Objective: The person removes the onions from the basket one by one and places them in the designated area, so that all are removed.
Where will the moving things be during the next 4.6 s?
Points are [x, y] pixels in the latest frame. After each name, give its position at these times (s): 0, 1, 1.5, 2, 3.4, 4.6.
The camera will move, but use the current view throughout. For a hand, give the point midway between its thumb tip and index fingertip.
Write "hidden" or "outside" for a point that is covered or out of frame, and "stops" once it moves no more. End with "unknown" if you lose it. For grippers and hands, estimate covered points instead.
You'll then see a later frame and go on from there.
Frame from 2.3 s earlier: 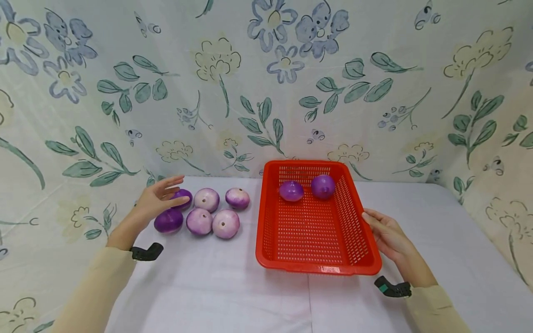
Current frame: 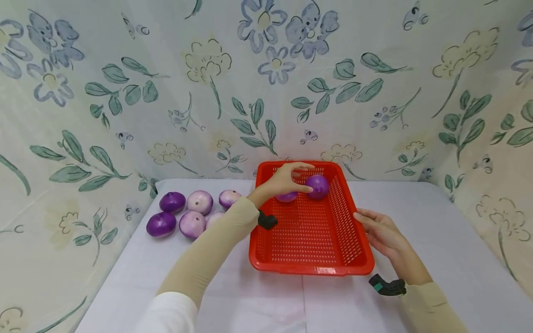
purple onion: [317, 187] [317, 186] [318, 187] [318, 189] [324, 190] [296, 198]
left hand: [317, 178] [325, 184] [326, 185] [326, 187] [333, 186] [302, 192]

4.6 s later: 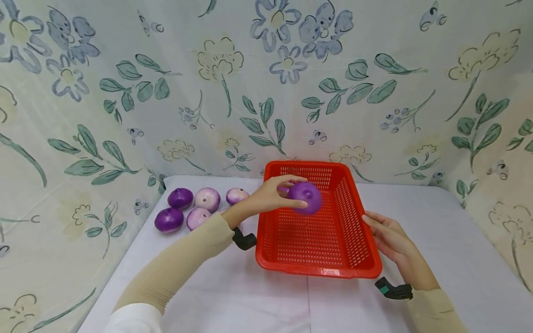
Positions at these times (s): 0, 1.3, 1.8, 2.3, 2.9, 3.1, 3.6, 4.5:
purple onion: [305, 198] [242, 215] [222, 229] [210, 241] [206, 248] stops
left hand: [311, 192] [244, 209] [223, 225] [212, 237] [208, 243] [208, 244] [208, 245] [201, 233]

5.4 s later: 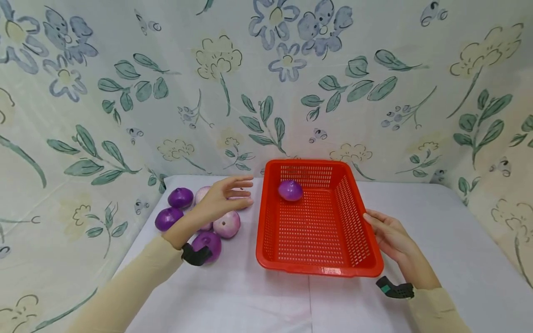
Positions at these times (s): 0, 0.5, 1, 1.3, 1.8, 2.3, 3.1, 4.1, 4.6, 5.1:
purple onion: [290, 191] [290, 191] [290, 191] [290, 191] [290, 191] [290, 191] [293, 191] [298, 192] [304, 188] [308, 191]
left hand: [256, 190] [288, 178] [303, 171] [307, 172] [304, 173] [300, 177] [301, 184] [307, 187] [315, 182] [320, 184]

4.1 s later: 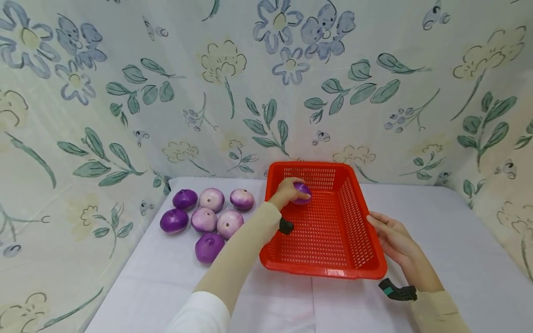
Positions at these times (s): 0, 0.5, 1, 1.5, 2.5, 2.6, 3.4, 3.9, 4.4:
purple onion: [301, 193] [307, 190] [311, 192] [301, 198] [255, 210] [246, 212] [197, 228] [180, 240] [177, 246]
left hand: [311, 189] [318, 184] [323, 186] [312, 193] [262, 204] [254, 206] [200, 222] [183, 233] [181, 240]

